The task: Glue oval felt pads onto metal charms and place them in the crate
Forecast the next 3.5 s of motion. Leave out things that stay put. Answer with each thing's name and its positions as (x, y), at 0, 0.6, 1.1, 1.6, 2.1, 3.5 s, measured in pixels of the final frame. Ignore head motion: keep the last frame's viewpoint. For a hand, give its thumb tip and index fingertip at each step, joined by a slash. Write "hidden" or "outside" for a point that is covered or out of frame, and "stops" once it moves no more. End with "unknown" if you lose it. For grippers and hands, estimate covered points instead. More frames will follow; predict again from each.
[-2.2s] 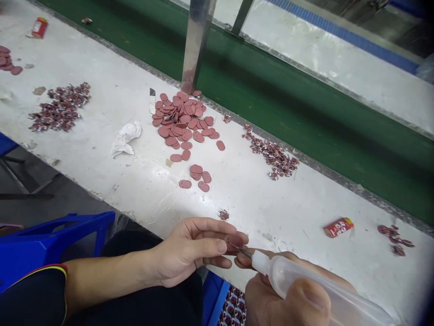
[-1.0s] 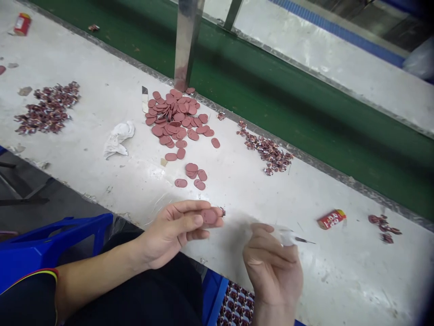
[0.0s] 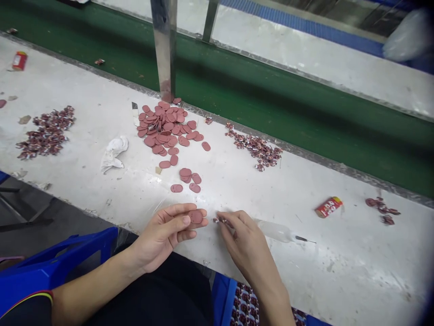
dusty-red oval felt pad: (195, 216) (212, 235) (214, 236) (213, 236) (215, 237) (217, 239)
red and silver metal charm: (219, 220) (231, 236) (226, 236) (223, 236) (222, 238) (225, 241)
left hand: (192, 217)/(196, 208) (213, 239)/(214, 224) (216, 241)/(211, 238) (213, 239)/(208, 242) (215, 246)/(210, 239) (212, 242)/(213, 243)
right hand: (222, 221)/(216, 214) (223, 238)/(220, 234) (221, 242)/(219, 236) (219, 241)/(218, 235) (219, 242)/(216, 238) (220, 241)/(220, 244)

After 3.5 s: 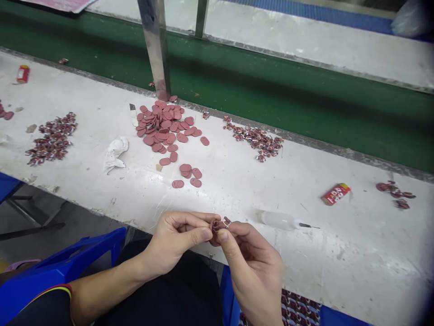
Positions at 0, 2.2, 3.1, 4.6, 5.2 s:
dusty-red oval felt pad: (217, 227) outside outside outside outside
red and silver metal charm: (220, 225) outside outside outside outside
left hand: (213, 231)/(213, 232) (204, 238)/(203, 229) (203, 239)/(204, 232) (201, 238)/(201, 230) (205, 241)/(203, 232)
right hand: (220, 229)/(220, 232) outside outside outside outside

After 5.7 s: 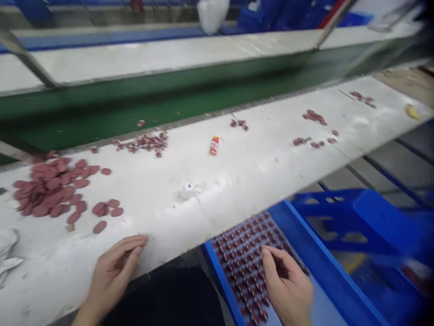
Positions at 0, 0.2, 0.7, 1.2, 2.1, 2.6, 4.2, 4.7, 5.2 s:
dusty-red oval felt pad: hidden hidden hidden hidden hidden hidden (97, 207) (67, 213) (103, 212)
red and silver metal charm: (141, 123) (141, 123) (141, 123) (160, 116) hidden hidden hidden hidden hidden
bunch of metal charms: (153, 142) (153, 142) (153, 142) (153, 142) (170, 178) (165, 182) stops
red and silver metal charm: hidden hidden hidden hidden (62, 130) (73, 131) hidden hidden hidden
left hand: (137, 248)/(143, 244) (137, 246)/(146, 243) (151, 132)/(153, 132) (167, 121)/(166, 116) (175, 200)/(176, 175) (89, 133)/(85, 127) (92, 212)/(105, 207) (60, 210)/(80, 200) (97, 219)/(105, 203)
right hand: (261, 248)/(258, 248) (221, 193)/(221, 191) (189, 145)/(191, 150) (189, 146)/(190, 151) (187, 150)/(188, 153) (186, 149)/(188, 151) unknown

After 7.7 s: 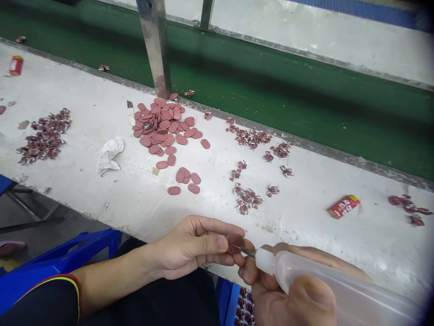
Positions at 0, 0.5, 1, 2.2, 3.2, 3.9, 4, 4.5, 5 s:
clear needle-tip glue bottle: (339, 292) (343, 294) (350, 282) hidden (315, 241) stops
dusty-red oval felt pad: (234, 243) (232, 239) (230, 240) (182, 211) (212, 215) (218, 218) stops
red and silver metal charm: (189, 93) (189, 93) (189, 93) (233, 84) (230, 215) (232, 221) (232, 222) (230, 223) (226, 224)
left hand: (227, 240)/(240, 232) (228, 235)/(240, 231) (227, 236)/(238, 230) (177, 208)/(185, 200) (214, 221)/(213, 201) (216, 219)/(212, 221) stops
right hand: (292, 258)/(293, 257) (279, 256)/(288, 249) (320, 252)/(293, 252) (227, 81)/(230, 79) (221, 218)/(217, 210) (224, 224)/(223, 216) (223, 226)/(222, 218) (223, 224)/(223, 215) (225, 223)/(226, 216)

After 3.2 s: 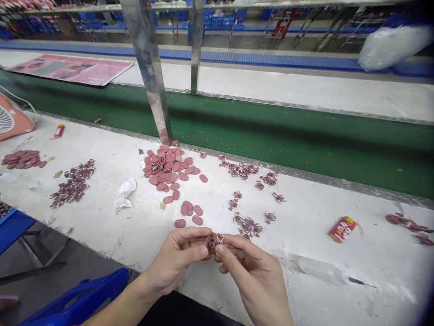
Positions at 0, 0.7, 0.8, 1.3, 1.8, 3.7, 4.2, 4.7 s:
dusty-red oval felt pad: (210, 244) (215, 247) (215, 247) (216, 248) (215, 248) outside outside hidden
red and silver metal charm: (216, 241) (218, 245) (218, 246) (217, 247) (213, 247) outside outside hidden
left hand: (211, 249)/(211, 232) (213, 247)/(211, 250) stops
right hand: (217, 246)/(214, 240) (220, 251)/(219, 245) (219, 253)/(218, 247) (219, 251)/(219, 244) (220, 251)/(222, 245) outside outside outside

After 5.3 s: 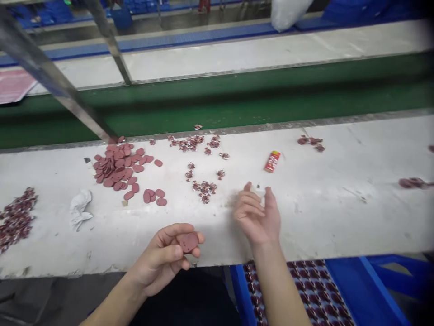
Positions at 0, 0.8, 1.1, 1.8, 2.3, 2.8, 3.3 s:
clear needle-tip glue bottle: (257, 193) (267, 233) (265, 233) (261, 235) (261, 237) (253, 220) (226, 204)
dusty-red oval felt pad: (189, 242) (192, 235) (193, 235) (194, 234) (195, 233) (194, 232) (173, 218)
left hand: (186, 249)/(190, 229) (187, 242)/(197, 223) (189, 241)/(198, 223) (190, 239)/(199, 222) (190, 238)/(200, 222) (190, 236)/(199, 221) (172, 218)/(177, 209)
right hand: (273, 183)/(249, 185) (222, 221)/(222, 222) (222, 220)/(222, 225) (222, 220)/(223, 227) (229, 223)/(226, 228) (241, 209)/(228, 215) (273, 204)/(250, 228)

